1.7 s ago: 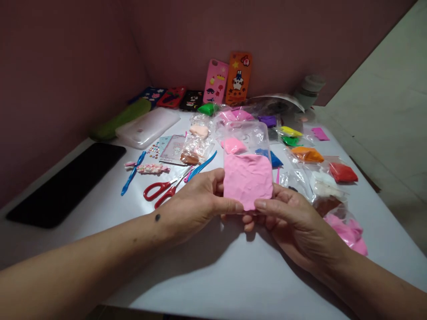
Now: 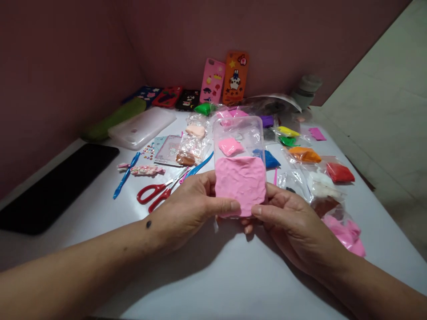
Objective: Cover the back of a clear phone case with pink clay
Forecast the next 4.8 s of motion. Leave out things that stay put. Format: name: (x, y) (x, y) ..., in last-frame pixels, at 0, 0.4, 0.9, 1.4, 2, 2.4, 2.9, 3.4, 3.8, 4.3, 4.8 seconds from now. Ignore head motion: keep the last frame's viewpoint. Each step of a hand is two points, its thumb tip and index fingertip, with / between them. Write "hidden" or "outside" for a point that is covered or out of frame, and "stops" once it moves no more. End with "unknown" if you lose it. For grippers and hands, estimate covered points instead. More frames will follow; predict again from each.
clear phone case with pink clay: (240, 167) (241, 170) (240, 171) (240, 170) (236, 183) (235, 180) (233, 177) (234, 177) (233, 176) stops
left hand: (248, 208)/(245, 196) (252, 209)/(247, 193) (248, 204)/(246, 197) (246, 202)/(244, 198) (251, 201)/(256, 196) (249, 201)/(255, 191) (246, 199)/(251, 188) (242, 199)/(247, 189) (243, 195)/(246, 189) (244, 195)/(243, 190) (243, 196)/(245, 185)
right hand: (247, 212)/(242, 201) (247, 199)/(246, 207) (247, 209)/(240, 206) (244, 209)/(245, 213) (245, 199)/(236, 197) (244, 211)/(239, 207) (246, 221)/(234, 200) (248, 206)/(248, 210) (245, 212)/(246, 212) (244, 215)/(245, 208) (242, 222)/(232, 193)

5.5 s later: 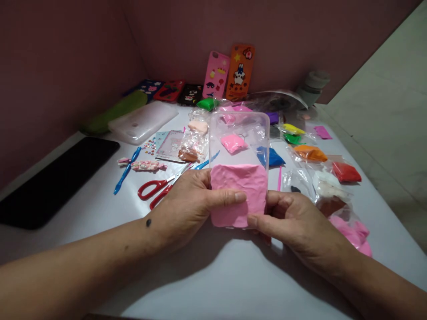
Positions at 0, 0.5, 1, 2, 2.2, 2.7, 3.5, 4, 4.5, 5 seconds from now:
clear phone case with pink clay: (240, 171) (238, 170) (239, 171) (239, 170) (241, 169) (256, 180) (248, 173) (252, 170) (254, 169) (260, 164)
left hand: (248, 194)/(250, 190) (249, 194)/(252, 187) (250, 197)/(253, 189) (250, 194)/(251, 190) (246, 184)/(246, 190) (262, 207)/(267, 203) (247, 191)/(250, 191) (254, 222)/(265, 190) (254, 215)/(257, 195) (261, 211)/(254, 203)
right hand: (244, 216)/(244, 223) (244, 228)/(236, 212) (246, 224)/(247, 230) (247, 209)/(246, 211) (249, 206)/(246, 207) (252, 216)/(240, 196) (260, 201)/(245, 177) (262, 186)/(251, 174) (263, 184)/(252, 172) (247, 215)/(246, 179)

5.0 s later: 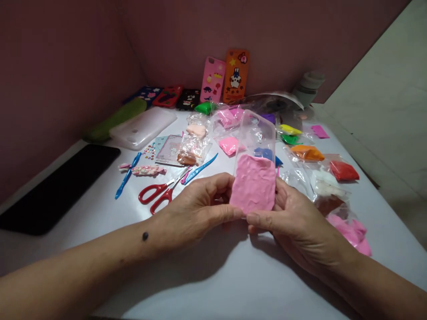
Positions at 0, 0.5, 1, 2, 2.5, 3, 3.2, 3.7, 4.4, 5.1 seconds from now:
clear phone case with pink clay: (255, 166) (257, 166) (258, 165) (256, 163) (255, 162) (251, 161) (253, 161) (250, 160) (250, 160) (246, 165)
left hand: (256, 212)/(250, 203) (249, 200)/(251, 206) (258, 206)/(250, 211) (246, 201)/(238, 206) (243, 198)/(239, 201) (238, 197)/(235, 201) (238, 195)/(234, 200) (235, 192)/(236, 194) (237, 192)/(232, 197) (248, 210)/(254, 197)
right hand: (244, 215)/(243, 181) (244, 208)/(248, 175) (243, 212)/(247, 178) (251, 208)/(248, 179) (254, 207)/(250, 176) (259, 205)/(251, 173) (259, 205)/(250, 173) (268, 202)/(252, 173) (261, 202)/(249, 185) (249, 205)/(244, 176)

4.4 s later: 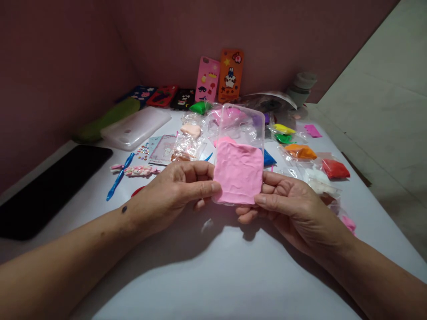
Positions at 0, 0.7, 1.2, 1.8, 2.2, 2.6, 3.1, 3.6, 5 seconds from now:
clear phone case with pink clay: (240, 156) (236, 161) (233, 156) (231, 156) (231, 155) (231, 156) (232, 156) (233, 156) (233, 162)
left hand: (227, 188)/(222, 193) (238, 206)/(245, 193) (233, 199)/(241, 186) (231, 197)/(239, 182) (231, 197)/(240, 181) (232, 197)/(240, 181) (232, 197)/(240, 179) (233, 198)/(242, 181) (237, 208)/(245, 187)
right hand: (251, 197)/(239, 181) (239, 200)/(234, 172) (245, 195)/(237, 173) (245, 193)/(238, 175) (250, 193)/(243, 177) (248, 186)/(239, 173) (252, 187)/(240, 176) (246, 194)/(235, 177) (239, 196)/(232, 185)

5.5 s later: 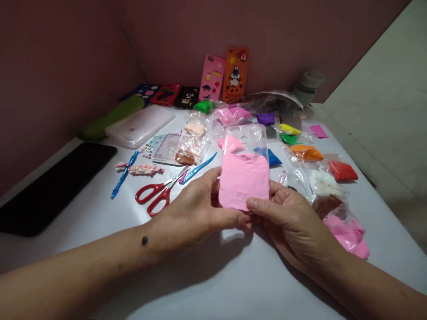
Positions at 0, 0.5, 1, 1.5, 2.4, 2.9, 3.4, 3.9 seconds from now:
clear phone case with pink clay: (245, 166) (248, 165) (256, 160) stops
left hand: (257, 223)/(254, 183) (250, 217)/(249, 172) (246, 201)/(242, 167) (241, 205)/(242, 170) (240, 196)/(251, 176) (234, 187)/(244, 175) (235, 205)/(245, 169) (234, 196)/(248, 184)
right hand: (245, 203)/(237, 186) (245, 201)/(237, 191) (252, 192)/(245, 185) (254, 193)/(246, 185) (255, 194)/(245, 187) (253, 195)/(242, 188) (255, 194)/(246, 187) (255, 198)/(246, 189)

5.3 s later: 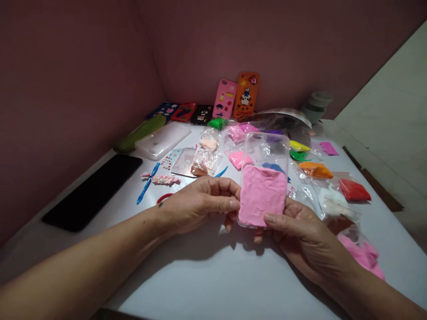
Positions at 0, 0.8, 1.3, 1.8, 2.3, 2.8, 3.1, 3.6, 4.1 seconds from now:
clear phone case with pink clay: (264, 179) (269, 200) (269, 201) (271, 200) (269, 201) (265, 205) (265, 206) (263, 207) (261, 206)
left hand: (243, 206)/(245, 206) (250, 211)/(244, 219) (249, 209)/(243, 221) (250, 226)/(247, 225) (250, 223)/(250, 219) (248, 218)/(245, 217) (254, 222)/(245, 220) (251, 213)/(236, 229) (257, 215)/(240, 228)
right hand: (262, 214)/(251, 201) (280, 189)/(266, 182) (279, 189)/(266, 183) (279, 186)/(266, 182) (278, 188)/(267, 183) (272, 195)/(262, 192) (271, 195)/(260, 191) stops

